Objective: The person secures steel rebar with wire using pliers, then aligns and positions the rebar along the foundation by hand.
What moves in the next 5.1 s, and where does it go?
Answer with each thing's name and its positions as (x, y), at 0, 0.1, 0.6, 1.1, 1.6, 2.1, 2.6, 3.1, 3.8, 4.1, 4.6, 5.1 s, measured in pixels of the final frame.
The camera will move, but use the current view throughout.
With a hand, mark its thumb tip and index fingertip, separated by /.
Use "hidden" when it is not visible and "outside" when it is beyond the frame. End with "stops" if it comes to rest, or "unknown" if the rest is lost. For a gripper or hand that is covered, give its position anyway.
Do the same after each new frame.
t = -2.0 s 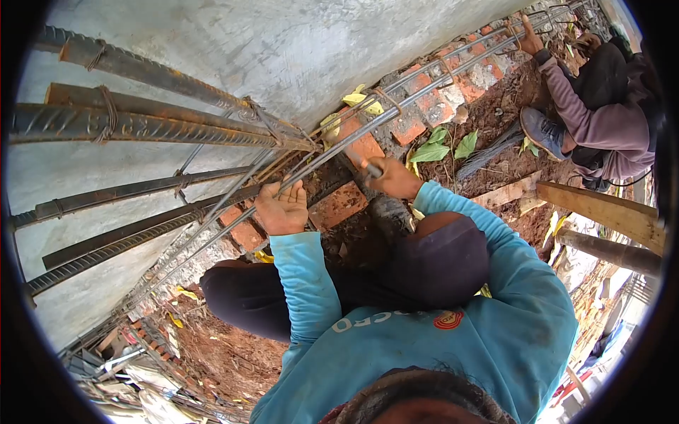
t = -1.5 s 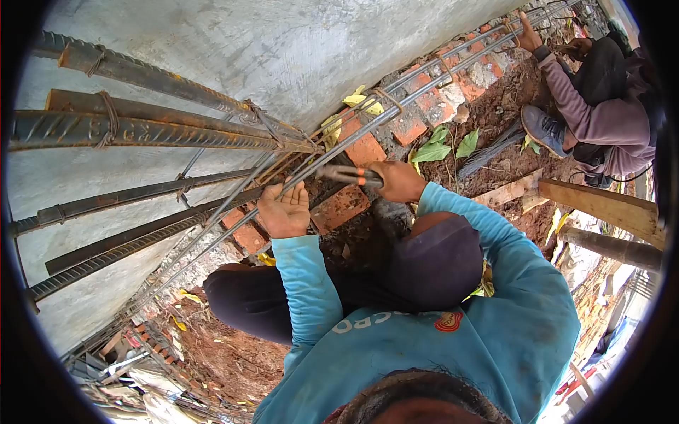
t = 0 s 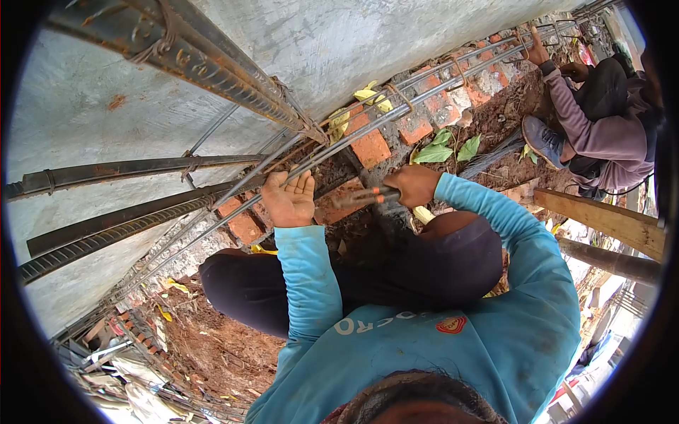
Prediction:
pliers with orange-banded handles: (366, 196) (371, 240) (377, 252) (403, 133) (397, 138) (373, 162) (457, 120) (453, 201) hidden hidden hidden hidden
long steel rebar bundle with stirrups: (300, 166) (303, 164) (303, 164) (304, 165) (304, 163) (310, 161) (317, 158) (311, 160) (307, 158) (307, 158) (307, 158) (195, 230)
left hand: (279, 173)/(287, 172) (279, 171)/(287, 170) (278, 171)/(286, 170) (281, 174)/(287, 171) (279, 171)/(285, 170) (280, 174)/(286, 172) (277, 174)/(287, 175) (278, 182)/(295, 178) (211, 369)/(208, 346) (187, 330)/(189, 303) (176, 266)/(185, 257) (156, 251)/(161, 245)
right hand: (399, 197)/(392, 191) (395, 217)/(389, 217) (401, 226)/(397, 224) (406, 204)/(400, 203) (394, 168)/(394, 162) (401, 177)/(399, 167) (465, 145)/(466, 140) (454, 199)/(454, 190) (270, 305)/(265, 299) (244, 227)/(247, 221) (325, 248)/(333, 240) (246, 252)/(248, 226)

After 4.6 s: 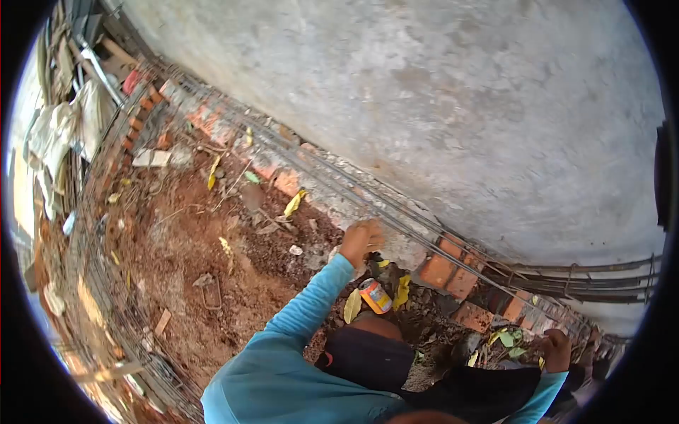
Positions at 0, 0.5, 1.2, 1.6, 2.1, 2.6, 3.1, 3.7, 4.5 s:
long steel rebar bundle with stirrups: (408, 223) (384, 212) (379, 192) (349, 181) (349, 181) (349, 181) (305, 142) (300, 119) (287, 139)
left hand: (373, 221)/(374, 221) (361, 177)/(370, 182) (364, 184)/(361, 179) (325, 159)/(330, 168) (38, 185)/(46, 186) (115, 70)/(120, 77) (171, 95)/(175, 104) (175, 82)/(179, 87) (173, 80)/(175, 81)
right hand: (546, 341)/(546, 340) (485, 305)/(494, 292) (452, 246)/(456, 229) (423, 257)/(420, 232) (251, 312)/(279, 267) (112, 99)/(128, 100) (185, 105)/(191, 102) (204, 108)/(206, 106) (195, 81)/(197, 79)

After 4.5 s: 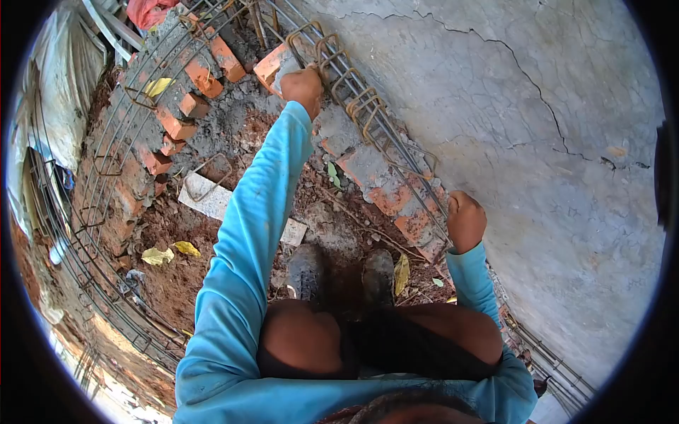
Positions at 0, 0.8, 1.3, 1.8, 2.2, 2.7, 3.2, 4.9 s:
long steel rebar bundle with stirrups: (414, 175) (404, 168) (387, 171) (438, 237) (444, 241) (446, 241) (456, 253) (457, 259)
left hand: (311, 67)/(318, 73) (317, 65)/(324, 71) (298, 48)/(305, 56) (298, 77)/(285, 66) (299, 76)/(284, 68) (294, 75)/(278, 65) (354, 116)/(333, 101) (470, 235)/(482, 207)
right hand: (454, 197)/(457, 192) (447, 218)/(449, 209) (441, 211)/(442, 196) (429, 202)/(435, 182) (432, 203)/(439, 182) (445, 226)/(453, 211) (459, 244)/(467, 231) (470, 261)/(471, 257)

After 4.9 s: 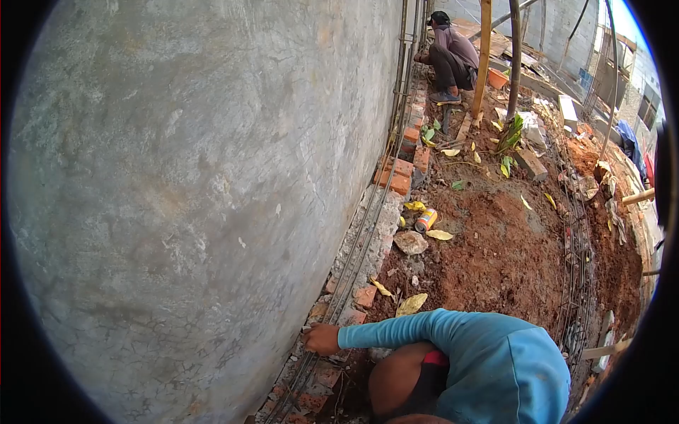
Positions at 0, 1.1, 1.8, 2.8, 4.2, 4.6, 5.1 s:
left hand: outside/(254, 413) (299, 373)/(297, 387) (297, 372)/(293, 380) (299, 366)/(297, 380) (301, 372)/(299, 376) stops
right hand: (319, 348)/(315, 347) (328, 315)/(317, 314) (341, 290)/(343, 281) (350, 270)/(361, 275) stops

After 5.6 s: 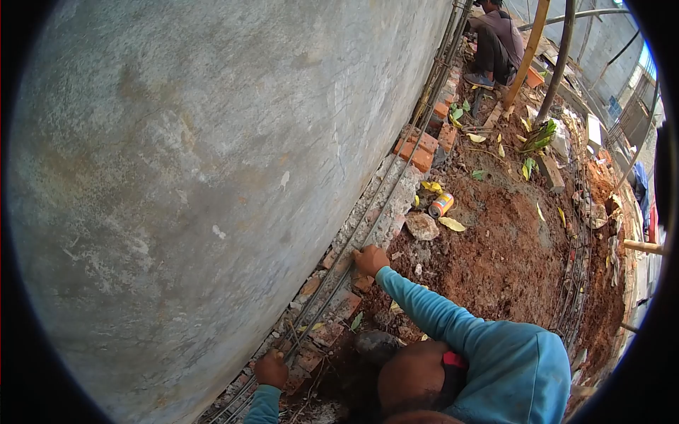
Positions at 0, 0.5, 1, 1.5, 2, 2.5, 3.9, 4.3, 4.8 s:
long steel rebar bundle with stirrups: (355, 236) (355, 234) (360, 237) (374, 301) stops
right hand: (354, 251)/(363, 262) (353, 252)/(362, 261) (355, 254)/(362, 263) (356, 328)/(367, 327) (264, 421)/(269, 411) outside/(272, 420) outside outside (286, 324)/(291, 318)

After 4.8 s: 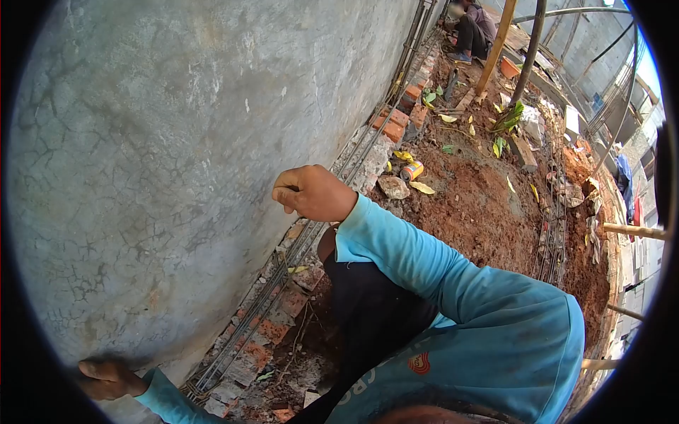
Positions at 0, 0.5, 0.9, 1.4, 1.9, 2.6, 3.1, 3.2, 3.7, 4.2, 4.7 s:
long steel rebar bundle with stirrups: (348, 170) (348, 170) (348, 170) (348, 170) (348, 170) (348, 170) (348, 170) (348, 170) (339, 188) (362, 156) (359, 150)
right hand: (275, 200)/(278, 201) (268, 371)/(270, 361) (268, 356)/(261, 342) (277, 356)/(270, 347) (281, 361)/(270, 350) (284, 360)/(263, 348) (282, 353)/(273, 343) (285, 305)/(282, 297) (342, 190)/(350, 198) (345, 180)/(347, 191) (341, 171)/(344, 184)

